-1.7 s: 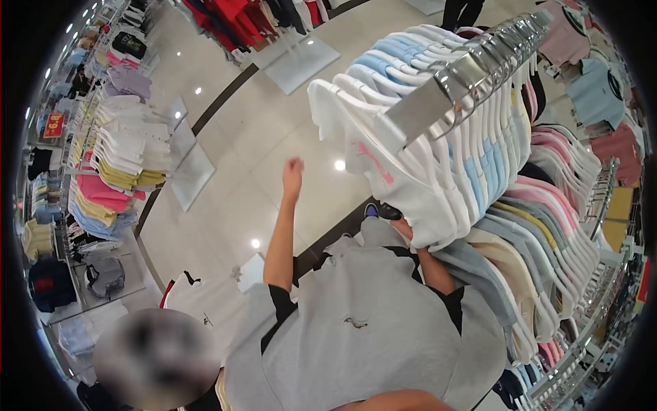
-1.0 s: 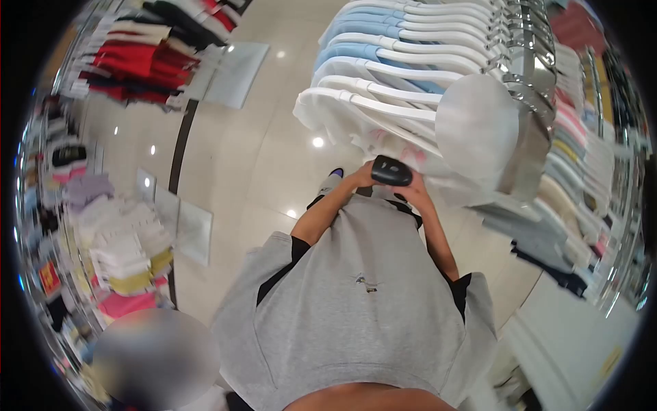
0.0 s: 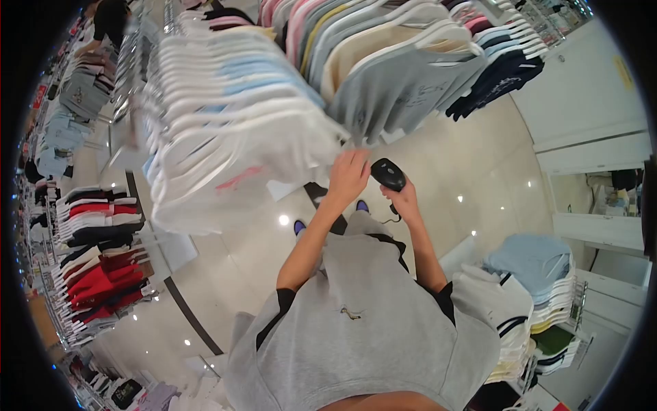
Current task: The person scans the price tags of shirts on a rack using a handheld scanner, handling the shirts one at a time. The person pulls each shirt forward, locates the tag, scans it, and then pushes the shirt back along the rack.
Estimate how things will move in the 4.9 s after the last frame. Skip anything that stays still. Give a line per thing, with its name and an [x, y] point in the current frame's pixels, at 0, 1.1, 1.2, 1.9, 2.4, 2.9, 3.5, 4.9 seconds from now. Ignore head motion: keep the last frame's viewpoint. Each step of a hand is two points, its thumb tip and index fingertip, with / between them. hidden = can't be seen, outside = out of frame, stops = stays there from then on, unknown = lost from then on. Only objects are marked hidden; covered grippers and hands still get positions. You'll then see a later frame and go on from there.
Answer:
black handheld barcode scanner: [388, 175] [422, 157] [423, 158] [419, 161] [416, 156] [413, 159] [416, 159] [409, 160]
gray T-shirt with script print: [409, 95] [387, 85] [386, 80] [396, 76] [402, 98] [412, 89] [402, 74] [402, 74]
left hand: [368, 166]/[367, 155] outside outside outside [403, 11]/[387, 17] [409, 15]/[392, 10] outside outside
right hand: [382, 189]/[386, 177] [419, 169]/[419, 163] [419, 170]/[419, 163] [414, 171]/[416, 164] [411, 165]/[412, 160] [409, 170]/[411, 161] [411, 169]/[412, 162] [404, 170]/[406, 162]

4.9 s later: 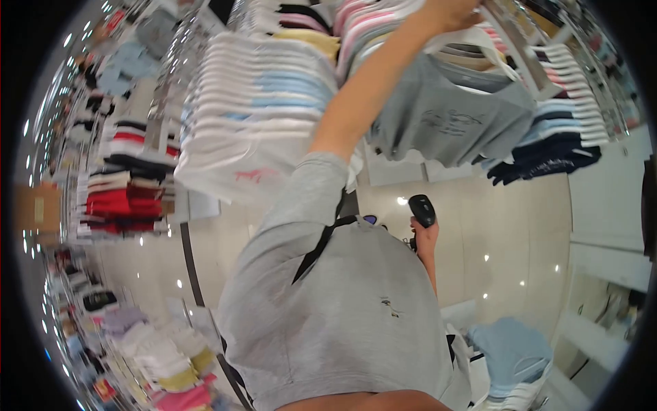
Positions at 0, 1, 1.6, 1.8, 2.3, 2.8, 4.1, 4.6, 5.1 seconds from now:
black handheld barcode scanner: [422, 211] [328, 184] [314, 216] [308, 236] [338, 243] [335, 260] [323, 259] stops
white T-shirt with pink print: [255, 173] [255, 173] [279, 157] [294, 161] [323, 146] [290, 175] [313, 163] [296, 159] [296, 159]
left hand: [478, 14]/outside [322, 248]/[323, 244] [318, 232]/[310, 223] [329, 246]/[325, 236] [330, 238]/[332, 235] [226, 175]/[223, 167] [235, 195]/[236, 154] [213, 189]/[220, 165] [233, 185]/[238, 176]
right hand: [413, 219]/[419, 212] [327, 196]/[330, 184] [314, 228]/[316, 225] [305, 249]/[306, 244] [332, 256]/[337, 249] [332, 269]/[336, 260] [321, 268]/[325, 260] stops

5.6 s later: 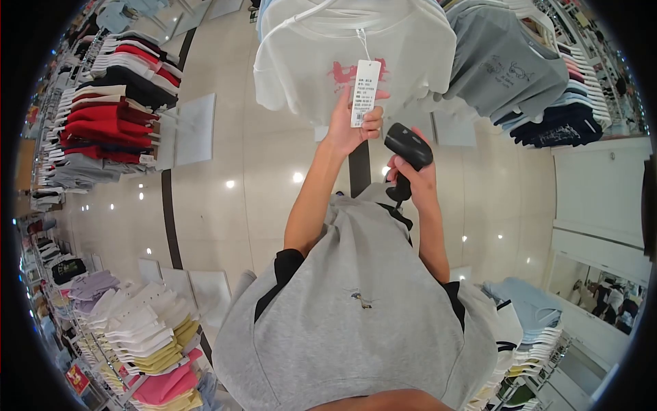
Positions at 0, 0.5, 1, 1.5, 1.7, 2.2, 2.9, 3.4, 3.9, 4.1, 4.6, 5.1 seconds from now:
black handheld barcode scanner: [408, 148] [386, 133] [408, 149] [429, 133] [432, 132] [452, 130] [449, 131] [445, 129] [441, 131] [458, 135] [474, 142] [450, 126]
white T-shirt with pink print: [351, 72] [351, 72] [351, 72] [351, 72] [351, 72] [409, 50] [385, 51] [395, 57] [431, 75] [453, 80] [508, 74] [500, 69]
left hand: [356, 89]/[387, 97] [355, 92]/[384, 104] [357, 16]/[357, 7] [371, 7]/[361, 11] [393, 21]/[386, 10] outside [337, 7]/outside [372, 1]/outside [511, 61]/[508, 65] [542, 91]/[532, 98] [542, 31]/[545, 41] [382, 19]/[368, 10]
right hand: [398, 159]/[415, 130] [377, 145]/[392, 119] [402, 159]/[409, 139] [426, 140]/[428, 124] [431, 140]/[431, 124] [450, 136]/[450, 124] [447, 137]/[447, 128] [443, 136]/[443, 124] [439, 140]/[443, 125] [455, 142]/[459, 131] [469, 145]/[472, 141] [447, 132]/[446, 127]

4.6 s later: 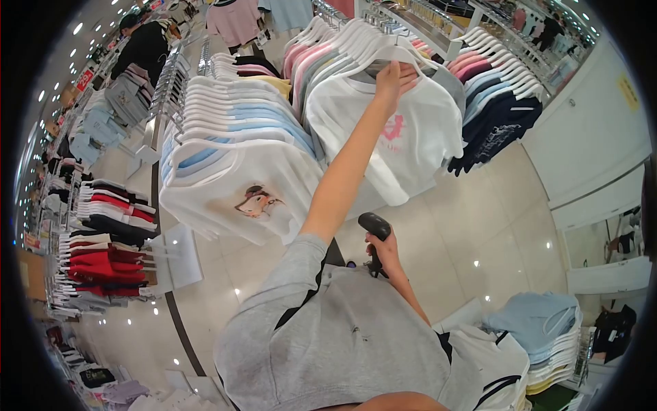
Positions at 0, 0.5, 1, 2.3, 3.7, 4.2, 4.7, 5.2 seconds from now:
black handheld barcode scanner: [375, 227] [347, 223] [328, 232] [349, 210] [367, 223] [359, 230] [355, 227] [369, 235]
white T-shirt with cartoon girl on beige square: [255, 200] [255, 200] [248, 211] [275, 205] [267, 200] [269, 202] [268, 202] [261, 203]
left hand: [395, 59]/[408, 66] [230, 175]/[219, 171] [257, 173]/[247, 165] [324, 217]/[326, 216] [329, 219]/[333, 218] [340, 226]/[345, 227] [345, 234]/[348, 229] [205, 189]/[213, 176]
right hand: [368, 235]/[374, 225] [343, 231]/[345, 223] [327, 240]/[329, 228] [350, 221]/[351, 198] [369, 230]/[363, 229] [359, 237]/[363, 227] [355, 237]/[355, 231] [368, 245]/[375, 234]

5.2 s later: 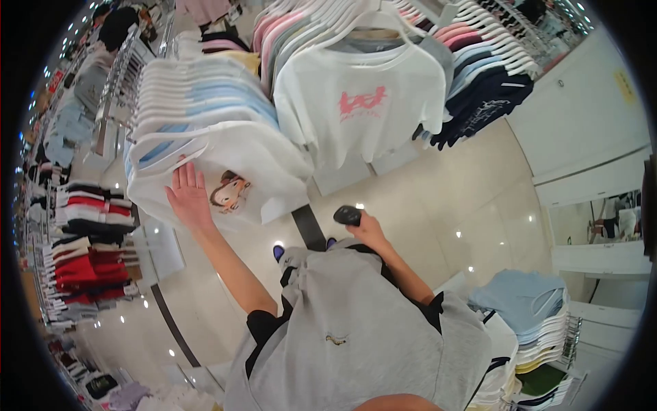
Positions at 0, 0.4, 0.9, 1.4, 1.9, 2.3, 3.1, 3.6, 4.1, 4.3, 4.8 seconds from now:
black handheld barcode scanner: [348, 216] [345, 222] [354, 229] [350, 229] [338, 229] [346, 198] [397, 31] [415, 33] [328, 178] [315, 190] [311, 188]
white T-shirt with cartoon girl on beige square: [228, 191] [252, 169] [361, 145] [377, 123] [360, 128] stops
bluish-white T-shirt with AWESOME print: hidden hidden [209, 173] [209, 173] [209, 173] [210, 171] [219, 172] [217, 176] [241, 178] [240, 184] [220, 182]
left hand: [168, 183]/[176, 167] [253, 143]/[266, 142] [402, 108]/[408, 117] [366, 86]/[374, 90] [188, 154]/[188, 148] [175, 121]/[178, 115] [174, 122]/[177, 118] [174, 127]/[176, 121] [203, 130]/[206, 125] [166, 137]/[173, 130] [235, 208]/[232, 207]
right hand: [348, 227]/[355, 215] [345, 233]/[352, 217] [353, 240]/[361, 223] [350, 239]/[357, 222] [340, 238]/[342, 221] [347, 210]/[348, 202] [390, 45]/[405, 24] [399, 49]/[408, 34] [325, 203]/[316, 175] [314, 210]/[307, 190] [306, 206]/[306, 193]

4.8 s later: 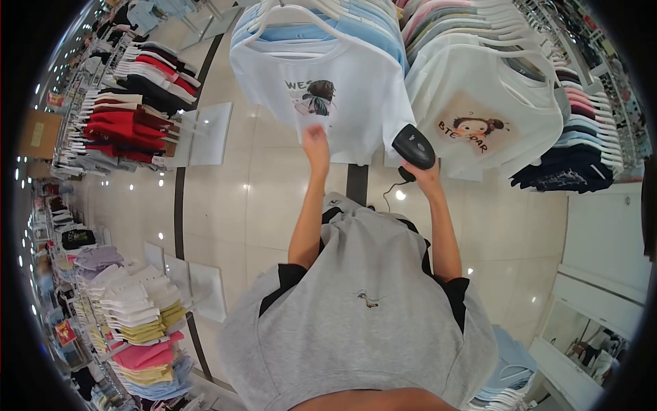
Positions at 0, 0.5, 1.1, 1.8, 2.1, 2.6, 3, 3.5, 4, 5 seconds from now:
black handheld barcode scanner: [414, 148] [449, 174] [488, 171] [412, 172] [392, 185] [394, 191] [377, 186] [362, 189] [368, 183] [358, 181]
bluish-white T-shirt with AWESOME print: [316, 99] [345, 119] [352, 103] [345, 98] [324, 97] [358, 107] [342, 111] [348, 111] [326, 104] [279, 109]
left hand: [321, 129]/[318, 127] [397, 177]/[393, 163] [363, 179]/[360, 175] [327, 163]/[325, 158] [279, 77]/[268, 64] [298, 63]/[297, 53] [303, 64]/[307, 49] [325, 73]/[334, 40] [294, 57]/[302, 34] [301, 104]/[315, 101]
right hand: [402, 161]/[406, 150] [417, 207]/[435, 140] [472, 172]/[484, 148] [397, 179]/[401, 172] [378, 191]/[380, 187] [380, 199]/[383, 193] [365, 197]/[369, 196] [351, 200]/[355, 197] [356, 195]/[362, 191] [346, 194]/[364, 168]

